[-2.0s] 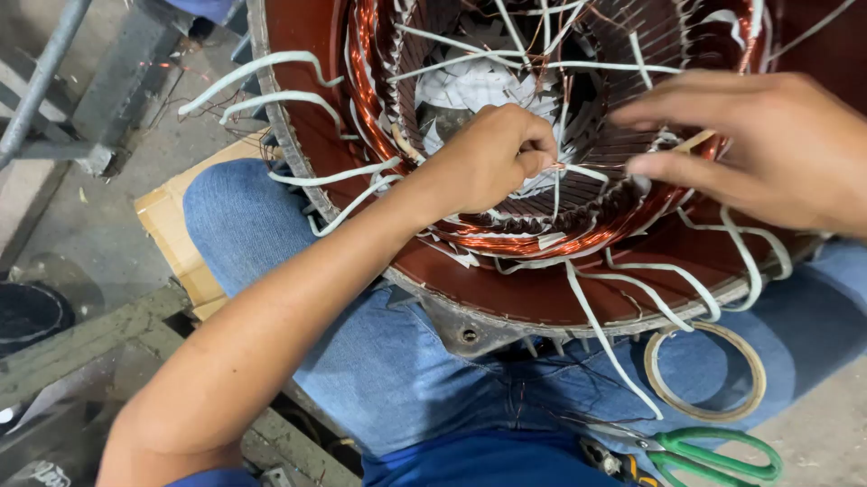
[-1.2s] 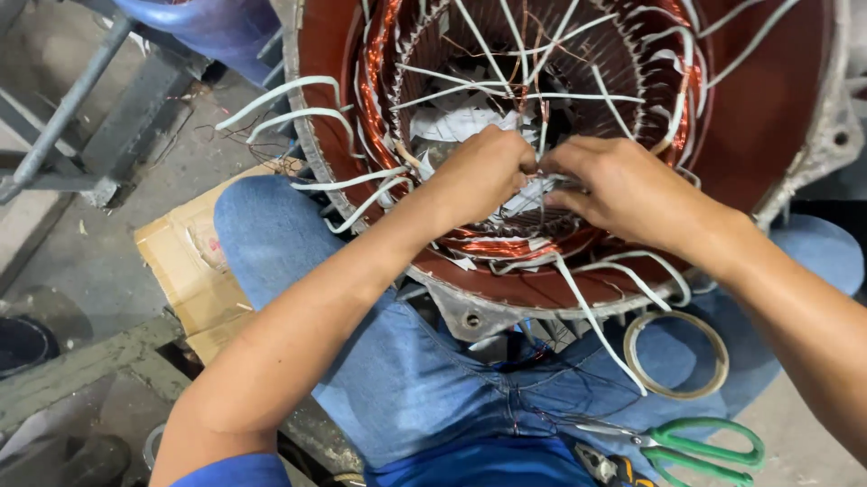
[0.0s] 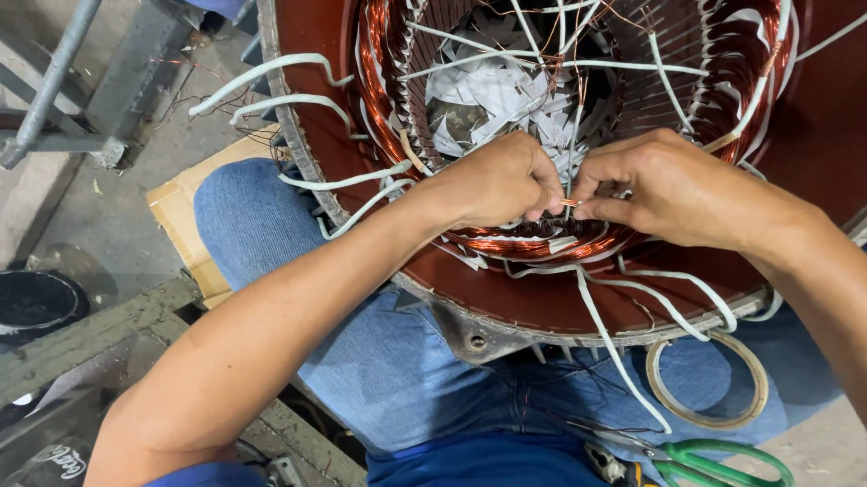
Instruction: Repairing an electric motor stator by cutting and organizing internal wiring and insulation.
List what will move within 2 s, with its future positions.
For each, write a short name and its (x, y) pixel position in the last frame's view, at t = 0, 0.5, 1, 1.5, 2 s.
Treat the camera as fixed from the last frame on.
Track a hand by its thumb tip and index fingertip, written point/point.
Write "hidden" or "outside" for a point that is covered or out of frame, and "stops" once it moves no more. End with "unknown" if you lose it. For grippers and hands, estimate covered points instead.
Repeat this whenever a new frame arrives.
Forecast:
twisted copper lead with tan sleeve: (558, 203) (556, 203) (561, 193) (564, 192) (554, 175)
left hand: (546, 194)/(554, 220) (536, 194)/(543, 220) (552, 199)/(547, 217) (537, 191)/(539, 212) (550, 193)/(555, 197)
right hand: (577, 225)/(572, 211) (572, 223)/(556, 203) (581, 211)/(569, 203) (588, 207)/(567, 198) (596, 195)/(582, 172)

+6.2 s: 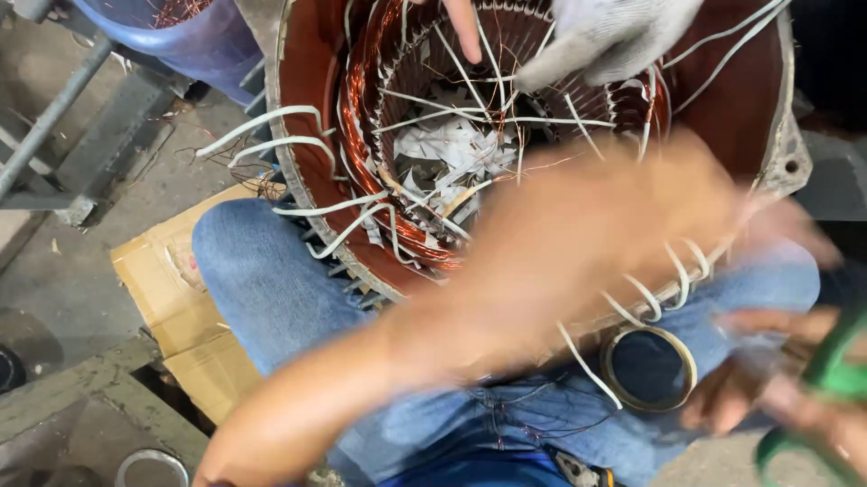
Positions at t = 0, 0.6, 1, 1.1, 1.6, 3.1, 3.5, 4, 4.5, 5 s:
green-handled scissors: (820, 386) (741, 220) (653, 272) (640, 270) (625, 277) (676, 186) (680, 189) (674, 193) (673, 181) (673, 185)
copper lead with white sleeve: hidden (534, 213) (559, 238) (555, 241) (558, 243) (577, 211) (585, 220) (582, 226) (579, 211) (580, 212)
left hand: (702, 250)/(732, 230) (511, 245)/(531, 227) (534, 255)/(560, 267) (540, 251)/(561, 264) (548, 254)/(564, 256) (572, 208)/(586, 220) (578, 194)/(593, 215) (573, 200)/(591, 214) (589, 223)/(603, 231) (586, 225)/(598, 236)
right hand: (782, 331)/(720, 306) (687, 215)/(683, 210) (602, 277)/(611, 281) (595, 275)/(600, 279) (586, 276)/(599, 286) (623, 213)/(598, 198) (628, 187)/(606, 190) (631, 204)/(601, 195) (635, 189)/(599, 184) (642, 186)/(599, 187)

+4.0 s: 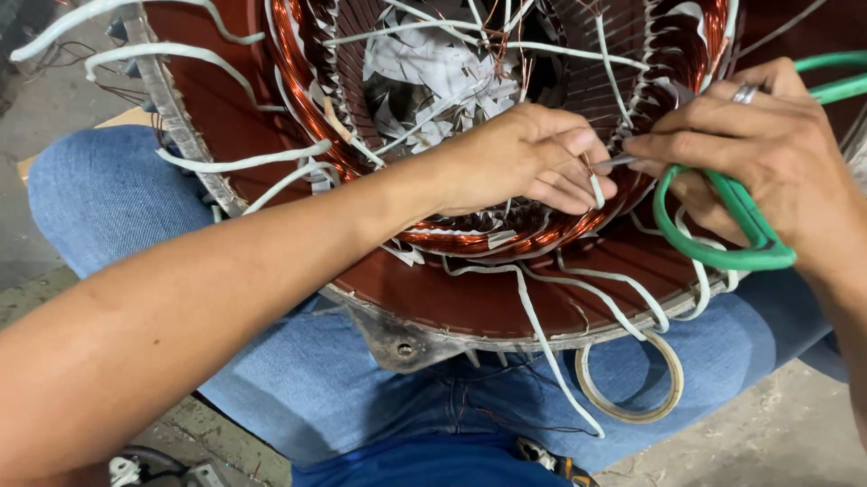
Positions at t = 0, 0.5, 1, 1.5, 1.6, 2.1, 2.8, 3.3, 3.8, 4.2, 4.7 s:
green-handled scissors: (738, 156) (739, 137) (736, 142) (758, 147) (747, 143) (725, 141) (717, 130) (691, 138) (696, 149) (694, 144) (683, 162)
copper lead with white sleeve: (596, 187) (594, 165) (595, 167) (582, 159) (585, 158) (590, 165) (553, 183) (549, 193) (551, 195) (541, 193) (542, 200)
left hand: (591, 150)/(611, 172) (605, 183)/(622, 196) (601, 186)/(614, 201) (587, 179)/(605, 195) (587, 174)/(600, 192) (594, 175)/(602, 198) (538, 121)/(581, 186) (549, 134)/(580, 202) (557, 143)/(592, 202) (545, 142)/(581, 194) (554, 142)/(586, 198)
right hand: (670, 164)/(631, 146) (680, 143)/(630, 130) (690, 139)/(629, 133) (699, 167)/(641, 134) (688, 156)/(636, 130) (671, 148)/(625, 130) (644, 150)/(601, 143) (609, 160)/(580, 149) (644, 178)/(590, 163) (617, 159)/(584, 152) (602, 174)/(580, 156)

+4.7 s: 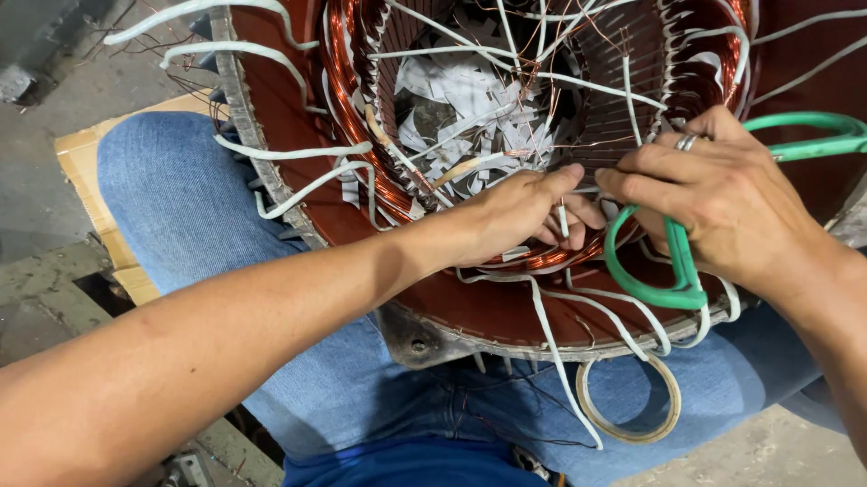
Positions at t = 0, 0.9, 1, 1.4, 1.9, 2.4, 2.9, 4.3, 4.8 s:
green-handled scissors: (698, 196) (690, 234) (742, 243) (707, 236) (795, 267) (692, 312) (668, 316) (717, 225) (695, 239)
copper lead with white sleeve: (562, 219) (580, 211) (586, 219) (591, 213) (591, 231) (581, 263) (570, 248) (555, 214) (561, 213)
left hand: (580, 167)/(604, 222) (589, 164)/(629, 163) (593, 160)/(635, 159) (592, 156)/(636, 145) (574, 230)/(586, 239) (569, 294)/(577, 265) (556, 243)/(568, 235) (527, 188)/(544, 218) (540, 188)/(542, 219)
right hand: (621, 200)/(602, 182) (671, 225)/(637, 209) (697, 215)/(660, 197) (661, 210)/(643, 191) (691, 233)/(680, 211) (616, 280)/(644, 309) (605, 284)/(603, 299) (669, 209)/(617, 210) (632, 215)/(610, 215)

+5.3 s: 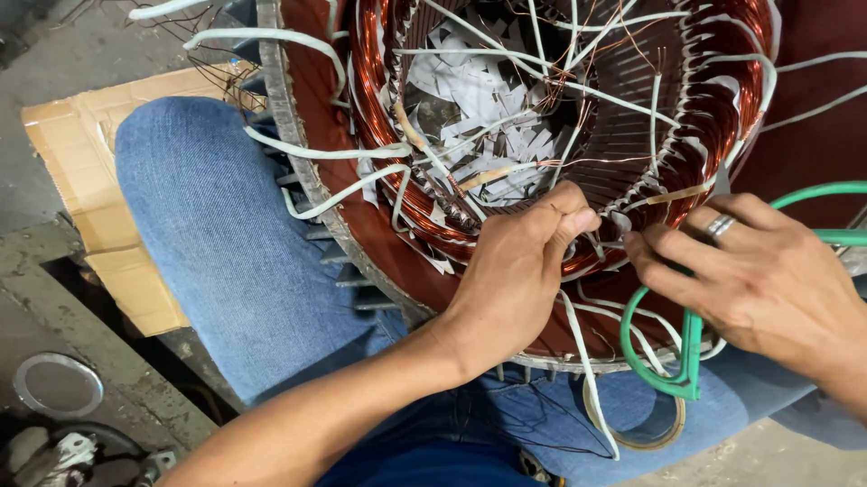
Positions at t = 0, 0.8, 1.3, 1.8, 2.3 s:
green-handled scissors: (718, 271) (707, 282) (714, 286) (809, 284) (797, 331)
copper lead with white sleeve: (595, 243) (600, 235) (605, 240) (612, 239) (581, 212)
left hand: (581, 227)/(571, 256) (587, 227)/(597, 249) (596, 232)/(603, 256) (595, 223)/(597, 237) (583, 233)/(605, 185)
right hand: (672, 244)/(638, 248) (672, 245)/(655, 255) (680, 252)/(655, 263) (748, 227)/(726, 194) (794, 272)/(770, 259)

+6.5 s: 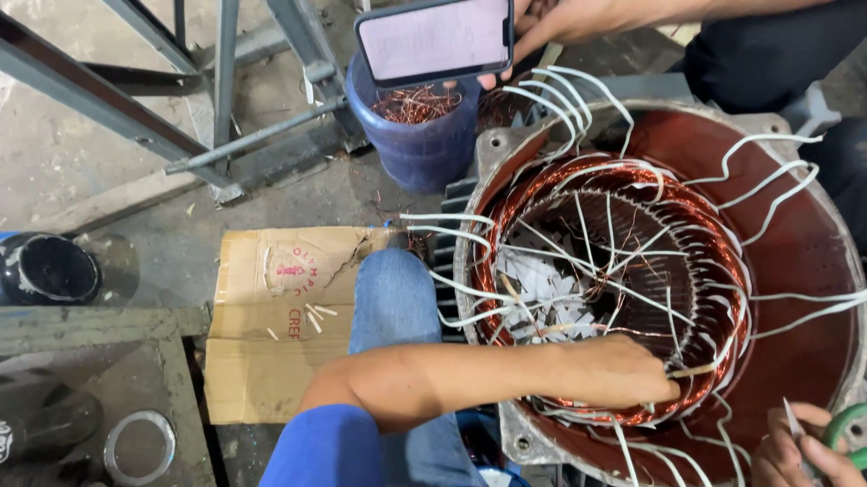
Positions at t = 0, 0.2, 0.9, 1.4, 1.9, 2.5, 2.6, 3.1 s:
green-handled scissors: (826, 463) (826, 471) outside (822, 472) outside (762, 403) (764, 403) (744, 404)
copper lead with white sleeve: (650, 399) (650, 399) (647, 399) (650, 409) (650, 407) (659, 377) (658, 377) (649, 374)
left hand: (650, 396)/(640, 393) (643, 387)/(652, 388) (636, 375)/(639, 391) (658, 402)/(660, 412) (681, 386)/(671, 422) (667, 344)/(676, 384) (663, 343)/(676, 363) (666, 344)/(663, 389)
right hand: (810, 440)/(787, 402) (808, 442)/(788, 408) (814, 449)/(799, 414) (806, 425)/(804, 408) (861, 394)/(845, 340) (702, 389)/(692, 371) (703, 388)/(691, 364) (716, 386)/(689, 373)

